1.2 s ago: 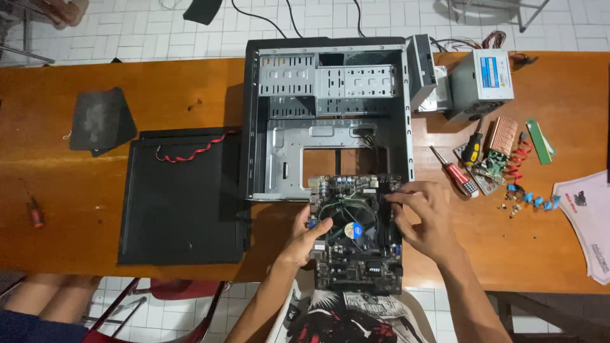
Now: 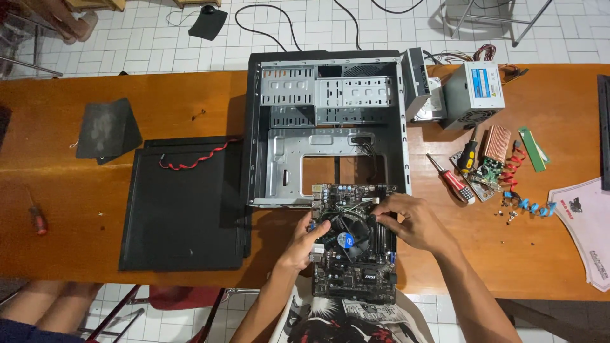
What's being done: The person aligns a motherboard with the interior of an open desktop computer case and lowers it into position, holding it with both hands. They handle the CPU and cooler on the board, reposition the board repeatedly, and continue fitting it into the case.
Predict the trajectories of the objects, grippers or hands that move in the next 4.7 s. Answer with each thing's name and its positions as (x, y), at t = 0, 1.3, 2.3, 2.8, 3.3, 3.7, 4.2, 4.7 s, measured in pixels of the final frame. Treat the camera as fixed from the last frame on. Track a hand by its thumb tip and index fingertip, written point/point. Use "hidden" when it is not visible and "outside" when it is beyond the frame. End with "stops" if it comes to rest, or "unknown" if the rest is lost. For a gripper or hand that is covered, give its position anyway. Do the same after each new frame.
black motherboard with CPU cooler: (354, 242) (352, 239) (352, 242) (359, 226) (371, 236) (368, 237) (361, 230) (355, 228)
left hand: (336, 219)/(323, 206) (331, 226)/(326, 210) (342, 246)/(332, 226) (347, 255)/(340, 239) (362, 265)/(351, 238) (361, 269)/(350, 242) (350, 260)/(341, 245) (345, 235)/(336, 217)
right hand: (378, 217)/(374, 216) (381, 221)/(375, 215) (380, 218)/(377, 216) (383, 220)/(382, 214) (395, 226)/(393, 221) (387, 222)/(388, 221) (385, 219)/(383, 215) (377, 227)/(385, 195)

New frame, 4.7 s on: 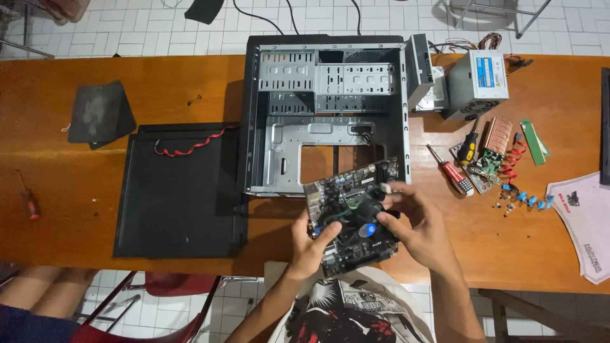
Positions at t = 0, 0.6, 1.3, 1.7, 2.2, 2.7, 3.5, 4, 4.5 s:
black motherboard with CPU cooler: (355, 218) (349, 216) (360, 209) (355, 210) (354, 204) stops
left hand: (345, 225)/(335, 207) (349, 224)/(331, 199) (352, 226)/(348, 209) (357, 223)/(347, 218) (355, 217)/(347, 214) (353, 212)/(344, 210) (350, 212)/(343, 214) stops
right hand: (377, 218)/(386, 186) (372, 215)/(375, 195) (347, 220)/(359, 207) (347, 213)/(362, 211) (350, 208)/(361, 211) (349, 212)/(353, 206) (346, 205)/(356, 207) (343, 207)/(353, 205) (344, 210)/(354, 208)

